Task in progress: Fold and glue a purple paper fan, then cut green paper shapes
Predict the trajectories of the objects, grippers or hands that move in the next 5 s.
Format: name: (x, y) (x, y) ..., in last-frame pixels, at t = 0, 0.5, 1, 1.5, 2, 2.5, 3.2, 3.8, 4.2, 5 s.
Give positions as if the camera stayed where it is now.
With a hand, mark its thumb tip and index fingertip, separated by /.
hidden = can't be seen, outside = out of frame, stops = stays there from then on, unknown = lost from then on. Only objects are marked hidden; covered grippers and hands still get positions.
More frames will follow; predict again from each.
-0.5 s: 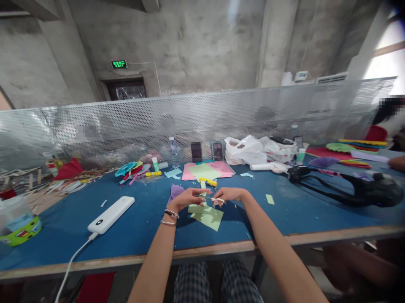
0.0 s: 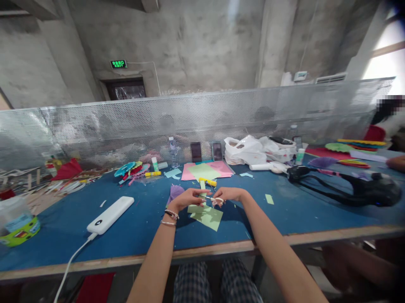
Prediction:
small white-handled scissors: (215, 199) (213, 182) (214, 178) (207, 180) (208, 181) (212, 179) (210, 180) (210, 179) (212, 179) (218, 199)
small folded green paper piece: (204, 197) (191, 182) (200, 193) (202, 184) (203, 185) (204, 186) (203, 183) (204, 186) (204, 191) (205, 193)
left hand: (206, 203)/(211, 191) (195, 182)/(195, 180) (201, 189)/(202, 189) (201, 184)/(202, 182) (203, 185)/(206, 183) (202, 185)/(204, 184) (200, 182)/(200, 180) (204, 186)/(204, 183) (205, 191)/(207, 189) (206, 201)/(208, 193)
right hand: (213, 203)/(214, 205) (211, 186)/(209, 187) (211, 180)/(211, 177) (206, 184)/(207, 181) (203, 181)/(202, 180) (208, 179)/(208, 178) (208, 180)/(208, 179) (207, 180)/(207, 179) (208, 180)/(207, 179) (215, 201)/(219, 204)

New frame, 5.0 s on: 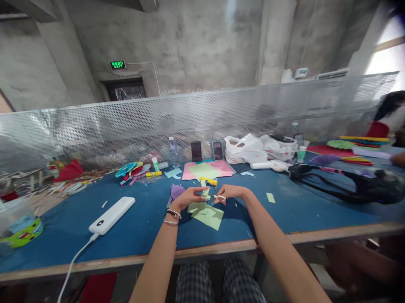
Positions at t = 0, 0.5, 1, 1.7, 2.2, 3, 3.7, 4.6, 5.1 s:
small white-handled scissors: (218, 198) (218, 198) (217, 198) (217, 198) (221, 179) (216, 181) hidden (209, 183) (210, 183)
small folded green paper piece: (206, 193) (206, 194) (206, 194) (206, 195) (203, 188) (204, 193) (205, 188) (204, 186) (203, 185)
small green paper cutout: (208, 198) (208, 198) (208, 198) (208, 198) (208, 198) (207, 195) (205, 190) (202, 189) (199, 196)
left hand: (206, 200)/(209, 192) (207, 201)/(210, 190) (207, 202)/(209, 189) (206, 201)/(209, 190) (204, 189)/(205, 187) (206, 194)/(205, 191) (205, 190)/(203, 188) (203, 185)/(201, 182) (201, 182)/(201, 180)
right hand: (215, 200)/(219, 203) (216, 201)/(218, 203) (216, 201)/(218, 203) (217, 202)/(217, 204) (218, 183)/(218, 182) (214, 183)/(215, 182) unknown

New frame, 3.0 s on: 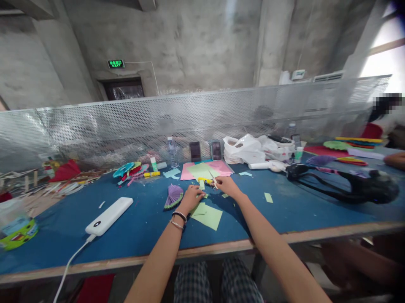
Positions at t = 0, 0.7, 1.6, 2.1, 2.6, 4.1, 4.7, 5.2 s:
small white-handled scissors: (215, 181) hidden (208, 184) (208, 183) (217, 192) (216, 200) (215, 200) (214, 193)
small green paper cutout: (206, 195) (203, 190) (201, 189) (197, 196) stops
left hand: (205, 194)/(204, 191) (203, 191)/(202, 188) (201, 185)/(200, 182) (199, 182)/(199, 181) (197, 188)/(198, 186) (202, 201)/(207, 191) (203, 202)/(207, 192) (198, 189)/(199, 187)

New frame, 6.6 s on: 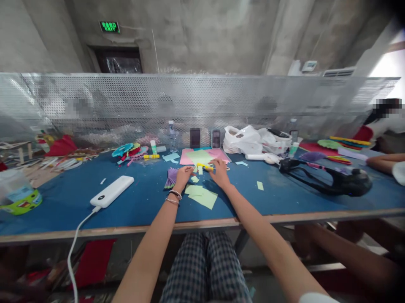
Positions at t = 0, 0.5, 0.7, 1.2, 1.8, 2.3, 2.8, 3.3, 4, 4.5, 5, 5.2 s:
left hand: (195, 168)/(195, 167) (200, 171)/(200, 171) stops
right hand: (209, 168)/(210, 163) (201, 175)/(201, 170) (202, 173)/(201, 170) (202, 170)/(201, 168) stops

